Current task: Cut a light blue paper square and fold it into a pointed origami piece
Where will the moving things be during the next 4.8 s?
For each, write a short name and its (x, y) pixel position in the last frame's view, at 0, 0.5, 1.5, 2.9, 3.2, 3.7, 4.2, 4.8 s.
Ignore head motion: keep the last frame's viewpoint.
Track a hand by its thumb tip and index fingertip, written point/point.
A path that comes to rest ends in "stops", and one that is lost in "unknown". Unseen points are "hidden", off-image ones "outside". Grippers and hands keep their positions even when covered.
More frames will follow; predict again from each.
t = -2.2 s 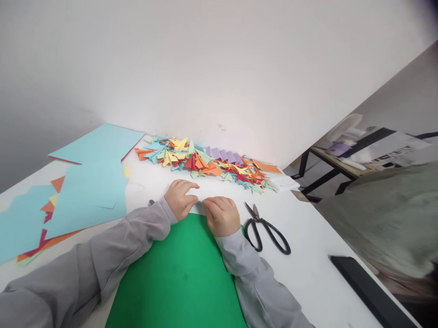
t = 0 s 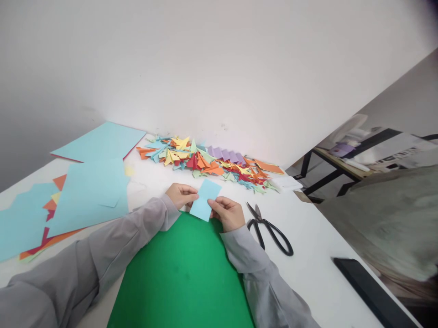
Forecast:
small light blue folded paper: (205, 200) (205, 200) (207, 196) (199, 208) stops

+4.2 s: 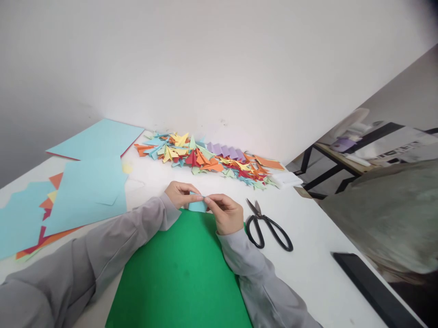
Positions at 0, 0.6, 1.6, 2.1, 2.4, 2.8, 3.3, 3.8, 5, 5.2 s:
left hand: (205, 199)/(202, 197) (203, 200)/(201, 198) (205, 197)/(199, 197) (204, 196)/(196, 198) (202, 195)/(194, 198) (204, 194)/(197, 199) (204, 204)/(198, 206) (204, 200)/(194, 206) (202, 195)/(190, 205) (200, 189)/(189, 202)
right hand: (205, 198)/(206, 200) (204, 200)/(204, 195) (207, 199)/(207, 202) (208, 197)/(206, 199) (213, 193)/(207, 197) (204, 199)/(205, 200) (201, 203)/(205, 209) (205, 200)/(208, 206) (208, 196)/(209, 203) (209, 195)/(209, 202)

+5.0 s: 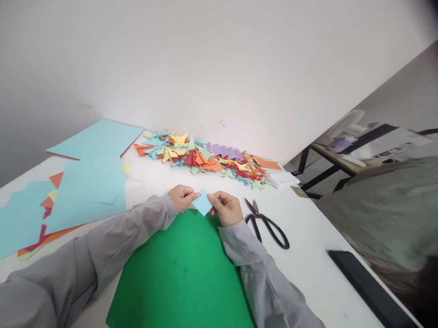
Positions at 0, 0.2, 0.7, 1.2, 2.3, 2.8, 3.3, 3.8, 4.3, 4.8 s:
small light blue folded paper: (203, 203) (202, 200) (200, 204) (200, 214) (205, 207) (191, 208) (184, 195) (194, 203) (198, 215) (198, 216)
left hand: (202, 194)/(191, 203) (201, 188)/(189, 200) (200, 194)/(198, 199) (201, 202)/(198, 207) (200, 198)/(198, 201) (202, 201)/(198, 203) (195, 181)/(185, 184) (199, 192)/(195, 193) (202, 201)/(198, 202) (203, 201)/(198, 202)
right hand: (208, 194)/(209, 202) (209, 193)/(210, 201) (209, 194)/(206, 202) (201, 198)/(204, 203) (207, 194)/(208, 199) (200, 204)/(201, 208) (204, 206)/(204, 211) (200, 200)/(202, 205) stops

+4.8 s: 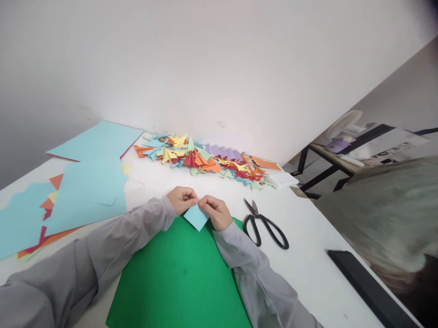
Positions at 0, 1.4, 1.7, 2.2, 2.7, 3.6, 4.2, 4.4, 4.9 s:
small light blue folded paper: (196, 217) (195, 217) (195, 216) (201, 207) (201, 205) (200, 195) (202, 193) (199, 195) (198, 194)
left hand: (201, 202)/(196, 203) (199, 205)/(196, 208) (197, 204)/(196, 207) (193, 199)/(192, 201) (204, 207)/(196, 204) (202, 198)/(197, 196) (202, 206)/(202, 182) (200, 206)/(200, 186) (204, 204)/(200, 187)
right hand: (199, 204)/(200, 208) (197, 203)/(200, 211) (199, 202)/(200, 209) (206, 195)/(206, 204) (208, 193)/(206, 203) (206, 195)/(206, 195) stops

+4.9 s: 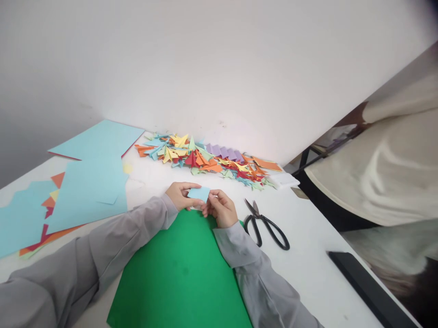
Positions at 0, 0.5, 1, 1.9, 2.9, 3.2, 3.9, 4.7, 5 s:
small light blue folded paper: (199, 194) (199, 194) (200, 194) (206, 197) (201, 198) (200, 203) (201, 206) (199, 186) (202, 185)
left hand: (205, 204)/(201, 187) (204, 201)/(201, 186) (199, 185)/(201, 189) (204, 192)/(200, 194) (200, 195)/(199, 192) (199, 201)/(201, 195) (204, 209)/(206, 185) (201, 195)/(201, 184) (202, 197)/(203, 187)
right hand: (209, 194)/(208, 195) (208, 195)/(207, 194) (207, 198)/(209, 195) (208, 195)/(208, 196) (205, 198)/(204, 197) (208, 196)/(206, 194) (212, 192)/(212, 195) (200, 204)/(204, 190) (201, 203)/(201, 199)

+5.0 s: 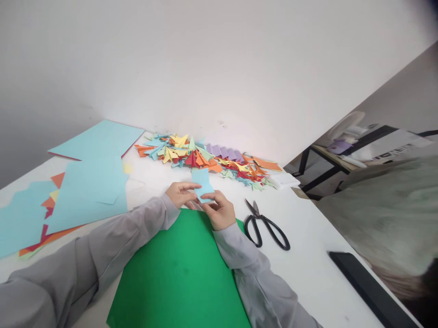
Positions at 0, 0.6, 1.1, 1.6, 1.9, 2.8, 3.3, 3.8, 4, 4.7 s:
left hand: (202, 197)/(203, 187) (200, 201)/(201, 190) (202, 201)/(200, 192) (203, 198)/(201, 188) (202, 200)/(202, 188) (202, 201)/(200, 184) (204, 200)/(198, 185) (205, 205)/(200, 192) (205, 205)/(198, 198) (204, 202)/(196, 198)
right hand: (201, 202)/(201, 199) (199, 202)/(202, 199) (203, 196)/(212, 191) (202, 198)/(205, 199) (202, 197)/(205, 200) (205, 196)/(207, 199) (206, 196)/(207, 199) (204, 197)/(206, 201) (202, 198)/(205, 202) (198, 200)/(198, 208)

